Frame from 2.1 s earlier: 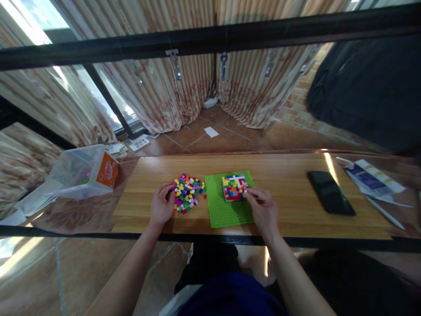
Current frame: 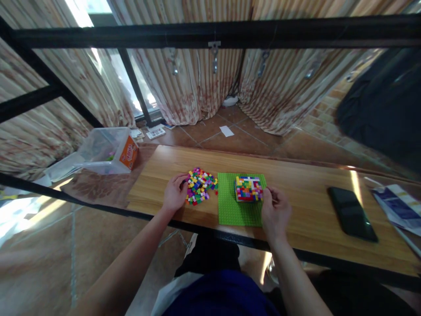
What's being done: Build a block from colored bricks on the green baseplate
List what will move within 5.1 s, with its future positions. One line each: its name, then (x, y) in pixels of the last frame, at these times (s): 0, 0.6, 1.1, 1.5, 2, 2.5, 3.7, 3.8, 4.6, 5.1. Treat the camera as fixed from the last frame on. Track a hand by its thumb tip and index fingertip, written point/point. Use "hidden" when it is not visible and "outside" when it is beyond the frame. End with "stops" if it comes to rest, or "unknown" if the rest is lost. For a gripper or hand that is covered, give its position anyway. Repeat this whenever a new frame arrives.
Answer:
red brick: (216, 193) (215, 192) (240, 201) (261, 193) (259, 191) hidden hidden hidden hidden hidden
small white brick: hidden hidden hidden hidden hidden hidden hidden (205, 193) (229, 196) (261, 191)
right hand: (264, 189)/(262, 189) (217, 193)/(214, 197) (245, 203)/(239, 201) (264, 195)/(261, 191) (262, 195)/(260, 188) (265, 191)/(266, 188) (214, 196)/(209, 191) (207, 196)/(203, 192) (233, 199)/(227, 197) (260, 192)/(260, 188)

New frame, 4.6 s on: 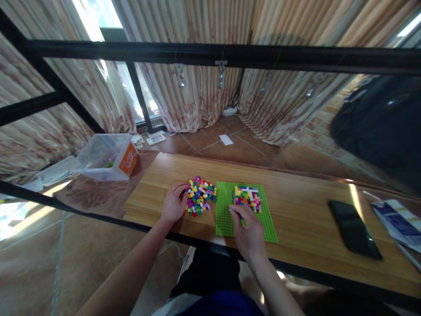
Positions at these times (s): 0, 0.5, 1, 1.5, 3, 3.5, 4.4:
small white brick: (231, 207) (262, 203) (261, 202) (258, 200) hidden hidden hidden
green brick: hidden hidden hidden hidden hidden (215, 201) (269, 206)
right hand: (235, 211)/(228, 208) (262, 204)/(261, 199) (263, 202)/(261, 201) (258, 198)/(256, 198) (221, 201)/(220, 199) (218, 203)/(216, 205) (273, 208)/(268, 207)

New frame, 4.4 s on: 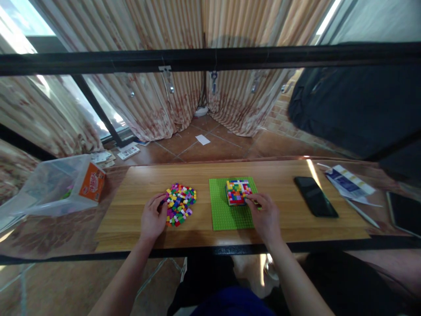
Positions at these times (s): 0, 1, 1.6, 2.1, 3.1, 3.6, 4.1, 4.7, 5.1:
right hand: (248, 198)/(245, 198) (248, 191)/(251, 186) (245, 193)/(249, 187) (250, 191)/(248, 188) (196, 219)/(194, 211) (197, 214)/(193, 214) (198, 215)/(194, 218) (201, 214)/(196, 216) (201, 213)/(194, 215)

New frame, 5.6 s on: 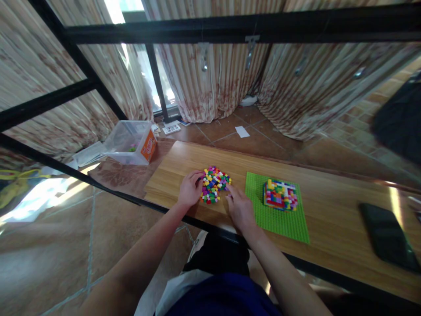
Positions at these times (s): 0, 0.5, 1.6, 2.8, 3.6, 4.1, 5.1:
pink brick: hidden (229, 195) (236, 196) (289, 195) (292, 198) hidden hidden
dark purple brick: hidden hidden (229, 193) (229, 193) (229, 193) (229, 193) (294, 211)
right hand: (230, 196)/(225, 187) (231, 196)/(225, 188) (239, 197)/(234, 198) (293, 202)/(290, 196) (293, 200)/(295, 197) (252, 198)/(247, 194) (295, 215)/(289, 210)

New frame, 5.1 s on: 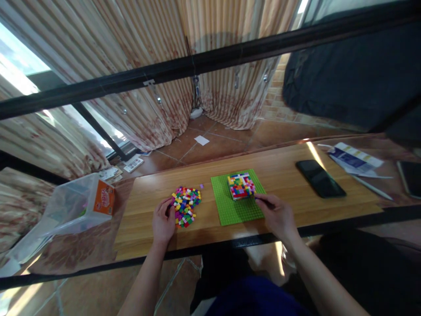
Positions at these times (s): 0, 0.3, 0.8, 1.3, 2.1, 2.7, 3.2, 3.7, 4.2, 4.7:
lavender brick: (201, 186) (201, 186) (201, 186) (201, 186) (201, 186) (201, 186) (220, 201) (259, 188) (253, 186) (253, 187)
dark purple brick: (255, 197) (255, 189) (251, 186) (254, 185) hidden hidden hidden hidden hidden hidden
right hand: (257, 199)/(252, 197) (258, 191)/(252, 189) (253, 189)/(250, 184) (254, 187)/(253, 183) (242, 186)/(240, 182) (202, 187)/(201, 189) (223, 203)/(218, 203) (256, 189)/(256, 186) (251, 188)/(254, 183) (251, 190)/(253, 187)

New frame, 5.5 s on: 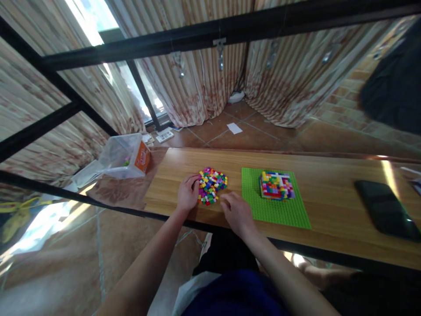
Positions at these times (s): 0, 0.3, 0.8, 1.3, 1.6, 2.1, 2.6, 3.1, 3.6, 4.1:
yellow brick: hidden (217, 197) (255, 206) (289, 195) (288, 192) (289, 194) (289, 195) hidden hidden hidden
white brick: hidden hidden hidden hidden hidden hidden hidden hidden (214, 193) (236, 199)
right hand: (223, 203)/(218, 200) (217, 198)/(215, 200) (256, 206)/(254, 206) (293, 197)/(288, 195) (291, 195)/(288, 193) (287, 193)/(290, 190) (287, 193)/(289, 191) (263, 201)/(262, 198) (216, 196)/(211, 195) (240, 200)/(235, 201)

